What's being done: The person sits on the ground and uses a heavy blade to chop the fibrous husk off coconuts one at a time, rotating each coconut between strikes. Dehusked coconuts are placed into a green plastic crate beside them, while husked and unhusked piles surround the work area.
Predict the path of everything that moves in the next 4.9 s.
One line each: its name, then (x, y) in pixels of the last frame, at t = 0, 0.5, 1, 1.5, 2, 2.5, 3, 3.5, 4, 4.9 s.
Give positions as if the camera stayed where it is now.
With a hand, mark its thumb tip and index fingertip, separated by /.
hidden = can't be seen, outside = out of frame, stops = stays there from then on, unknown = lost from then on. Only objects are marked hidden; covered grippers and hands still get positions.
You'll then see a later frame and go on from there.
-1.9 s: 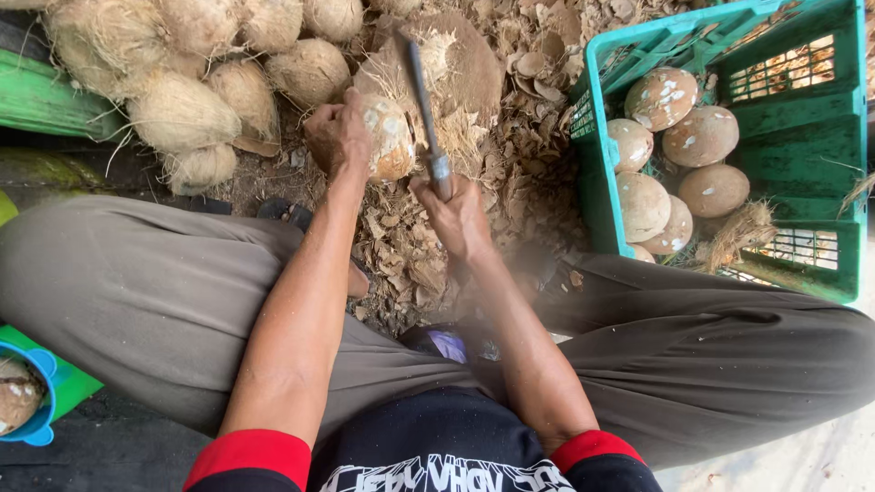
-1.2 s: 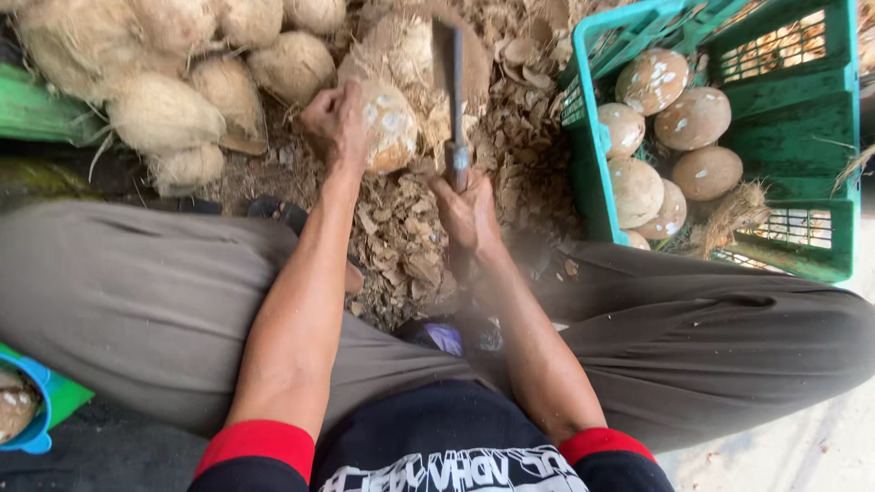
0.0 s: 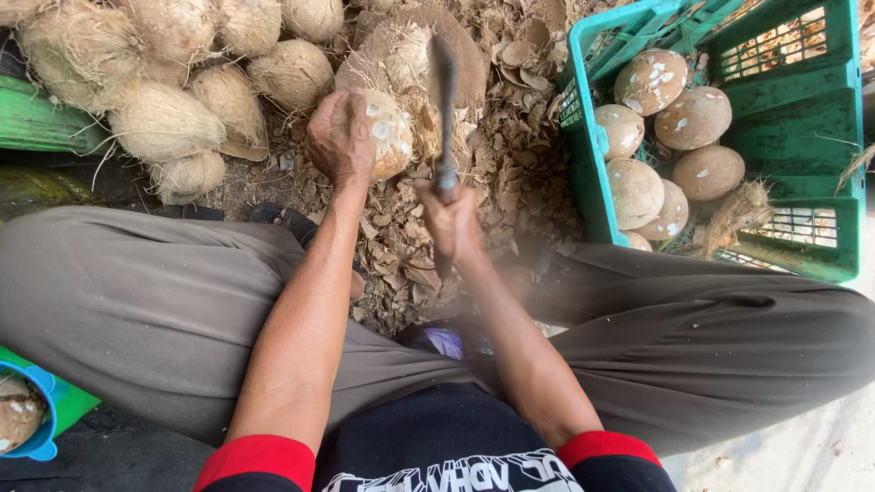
brown coconut with white patches: (372, 134) (371, 135) (366, 137) (363, 139) (362, 138) (372, 140) (374, 140) (358, 138) (339, 143) (363, 132)
heavy cleaver with wooden handle: (446, 144) (449, 141) (441, 130) (431, 132) (416, 157) (427, 152) (437, 134) (422, 159) (424, 157) (474, 121)
left hand: (351, 85)/(351, 88) (344, 94)/(343, 92) (328, 105)/(328, 105) (339, 105)/(337, 103) (350, 103)/(340, 92) (346, 104)/(337, 113) (350, 108)/(335, 122) (333, 105)/(332, 109) (327, 106)/(273, 122) (331, 83)/(340, 105)
right hand: (421, 189)/(433, 206) (419, 189)/(430, 207) (416, 187)/(423, 207) (413, 191)/(421, 203) (416, 208)/(428, 214) (421, 195)/(431, 213) (417, 192)/(428, 212) (428, 210)/(446, 211) (426, 205)/(434, 206) (457, 173)/(467, 185)

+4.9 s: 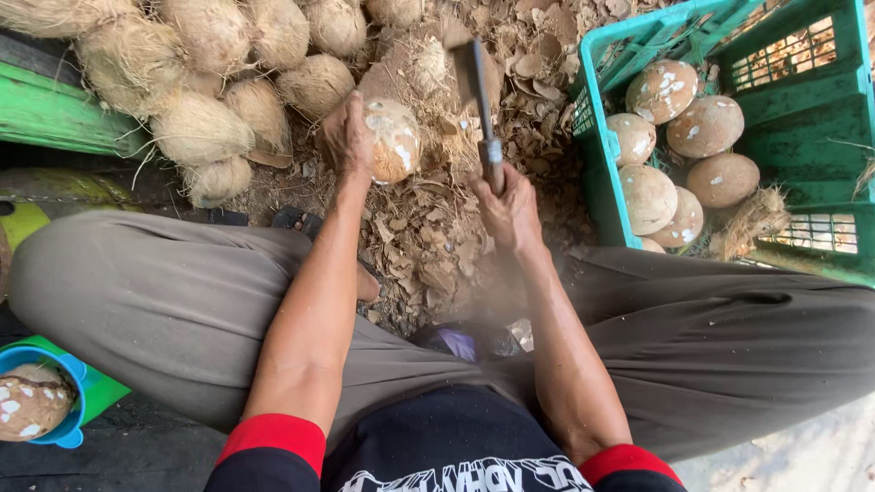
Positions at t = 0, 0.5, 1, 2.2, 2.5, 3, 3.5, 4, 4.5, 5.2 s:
heavy cleaver with wooden handle: (488, 128) (493, 112) (463, 132) (447, 147) (451, 134) (449, 130) (447, 142) (428, 161) (428, 157) (426, 153)
left hand: (353, 95)/(361, 116) (363, 91)/(366, 118) (363, 92)/(365, 121) (360, 99)/(367, 123) (359, 95)/(363, 122) (362, 95)/(363, 124) (347, 101)/(346, 134) (362, 119)/(363, 130) (368, 124)/(363, 131) (383, 125)/(362, 125)
right hand: (472, 179)/(481, 190) (453, 172)/(471, 202) (437, 178)/(443, 200) (423, 183)/(440, 209) (426, 185)/(438, 209) (428, 185)/(436, 206) (433, 194)/(442, 207) (422, 213)/(439, 223) (419, 210)/(423, 217) (423, 208)/(442, 209)

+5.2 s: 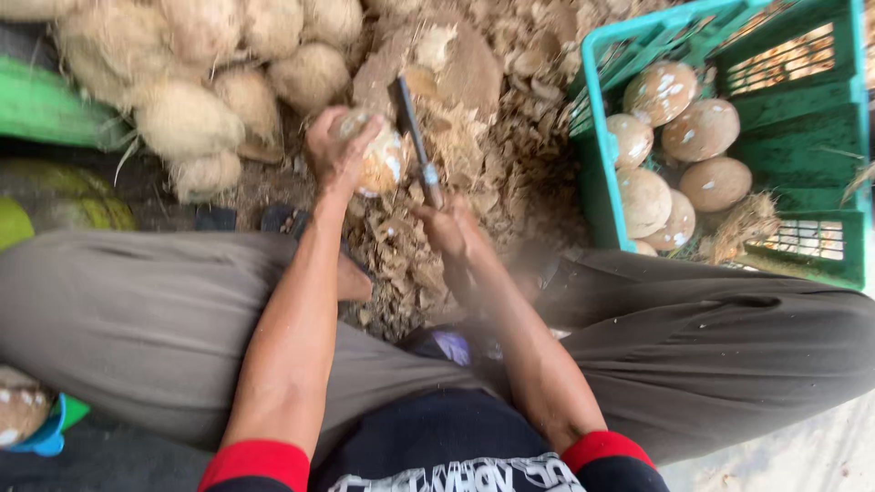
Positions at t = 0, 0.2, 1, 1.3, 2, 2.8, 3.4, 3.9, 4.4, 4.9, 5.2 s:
brown coconut with white patches: (369, 152) (386, 149) (383, 145) (376, 151) (356, 159) (395, 135) (409, 131) stops
heavy cleaver with wooden handle: (421, 152) (455, 139) (439, 160) (440, 152) (551, 109) (482, 140) (471, 143) (474, 135) (473, 132) (468, 137) (455, 154)
left hand: (377, 121)/(356, 121) (368, 100)/(364, 114) (354, 97)/(358, 113) (364, 115)/(324, 150) (341, 126)/(323, 136) (412, 106)/(371, 99) (390, 88)/(402, 109) (386, 92)/(399, 112) (384, 93)/(393, 111) (394, 90)/(403, 103) (394, 94)/(405, 108)
right hand: (417, 207)/(436, 208) (429, 191)/(438, 205) (437, 202)/(442, 212) (430, 201)/(447, 210) (513, 146)/(516, 166) (467, 191)/(477, 199) (454, 185)/(467, 211) (451, 181)/(459, 206) (449, 175)/(458, 198) (448, 181)/(454, 204) (439, 198)/(447, 216)

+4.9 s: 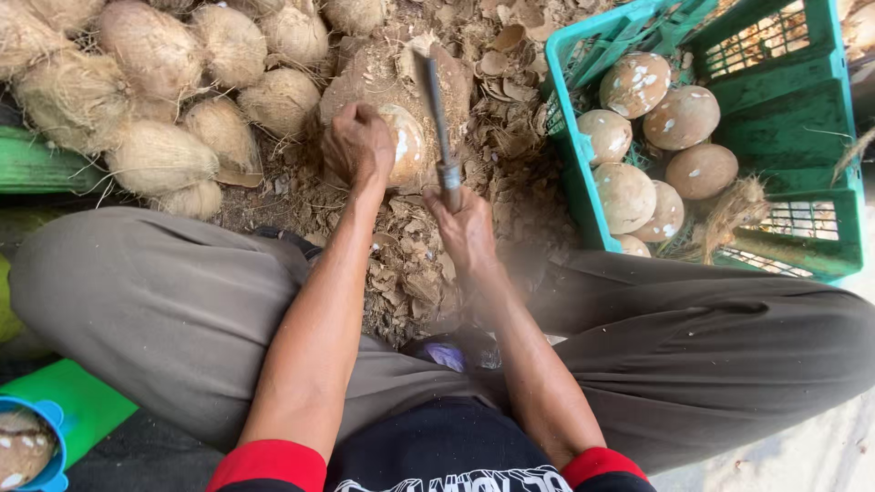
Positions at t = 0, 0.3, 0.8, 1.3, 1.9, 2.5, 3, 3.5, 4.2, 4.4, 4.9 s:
brown coconut with white patches: (390, 146) (386, 147) (375, 160) (379, 158) (381, 162) (363, 161) (362, 157) (363, 153) (365, 153) (364, 153) (357, 170)
heavy cleaver with wooden handle: (444, 146) (436, 162) (440, 159) (453, 151) (450, 155) (434, 178) (465, 139) (453, 153) (436, 150) (428, 164) (422, 167)
left hand: (368, 104)/(378, 116) (369, 107)/(382, 120) (349, 125)/(358, 131) (352, 132)/(357, 136) (358, 135)/(350, 131) (342, 124)/(346, 121) (335, 115)/(344, 146) (334, 110)/(339, 143) (335, 115)/(334, 115) (341, 112)/(347, 141) (321, 126)/(334, 148)
right hand: (428, 192)/(437, 214) (424, 207)/(433, 225) (425, 203)/(447, 223) (430, 205)/(437, 222) (428, 204)/(439, 224) (439, 223)/(451, 231) (438, 189)/(457, 215) (412, 195)/(425, 221) (415, 198)/(419, 223) (419, 205)/(423, 219) (410, 209)/(431, 228)

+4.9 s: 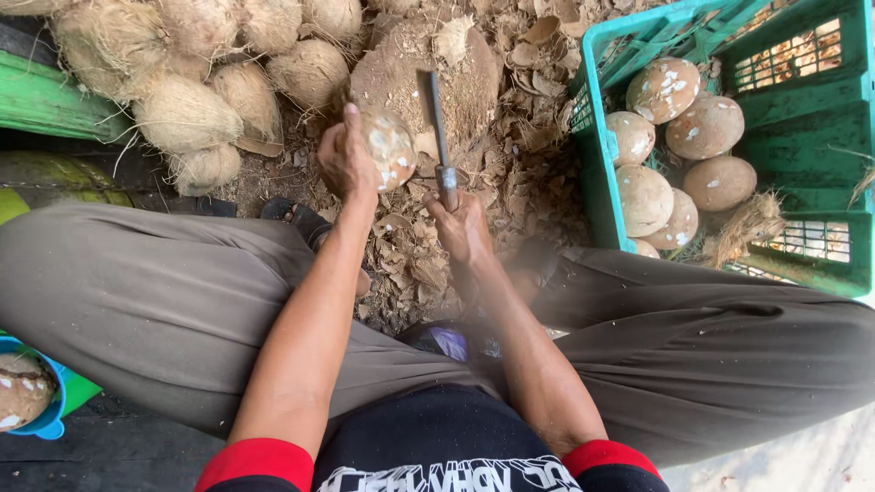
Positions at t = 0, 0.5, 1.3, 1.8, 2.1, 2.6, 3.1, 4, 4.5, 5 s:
brown coconut with white patches: (376, 150) (382, 146) (370, 145) (379, 143) (370, 140) (378, 144) stops
heavy cleaver with wooden handle: (443, 152) (442, 154) (450, 148) (444, 150) (437, 152) (431, 168) (433, 151) (438, 137) (471, 123) (432, 153)
left hand: (346, 102)/(356, 127) (363, 98)/(365, 119) (338, 105)/(353, 128) (359, 109)/(353, 117) (357, 106)/(354, 120) (351, 112)/(349, 127) (359, 89)/(366, 114) (352, 88)/(359, 113) stops
right hand: (426, 193)/(446, 214) (429, 194)/(435, 216) (432, 197)/(451, 213) (426, 192)/(435, 211) (435, 203)/(448, 214) (414, 214)/(434, 225) (424, 200)/(424, 206) (417, 192)/(425, 207) (432, 180)/(438, 202) (421, 202)/(437, 196)

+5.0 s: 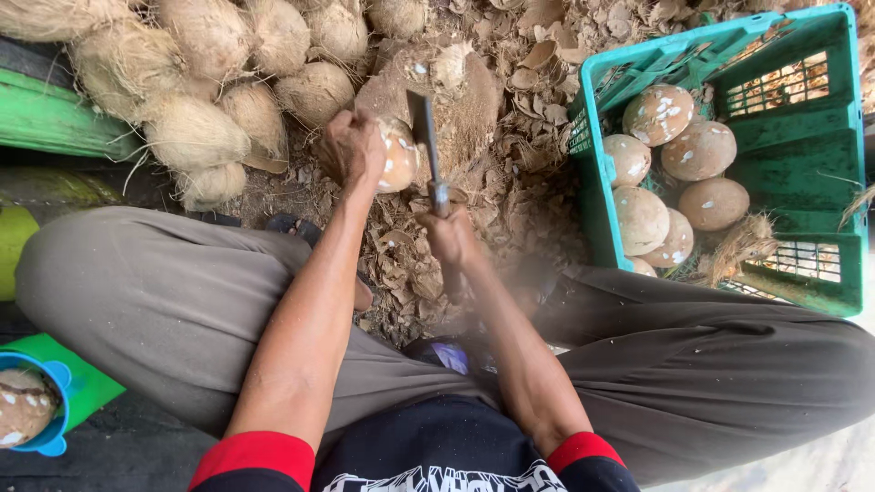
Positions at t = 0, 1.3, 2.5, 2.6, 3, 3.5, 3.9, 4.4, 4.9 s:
brown coconut with white patches: (381, 153) (361, 154) (382, 140) (379, 144) (379, 147) (388, 145) stops
heavy cleaver with wooden handle: (435, 169) (428, 155) (436, 170) (436, 171) (451, 152) (424, 170) (452, 154) (468, 149) (444, 153)
left hand: (355, 104)/(364, 134) (327, 119)/(342, 129) (364, 114)/(350, 126) (373, 110)/(348, 117) (376, 100)/(367, 115) (373, 98)/(373, 109) (366, 96)/(375, 113) (368, 101)/(374, 117) (372, 104)/(378, 126)
right hand: (423, 217)/(439, 211) (415, 202)/(432, 222) (423, 218)/(440, 234) (424, 224)/(440, 241) (434, 201)/(443, 218) (430, 210)/(432, 222) (444, 202)/(445, 215) (453, 200)/(460, 216) (439, 202)/(445, 221)

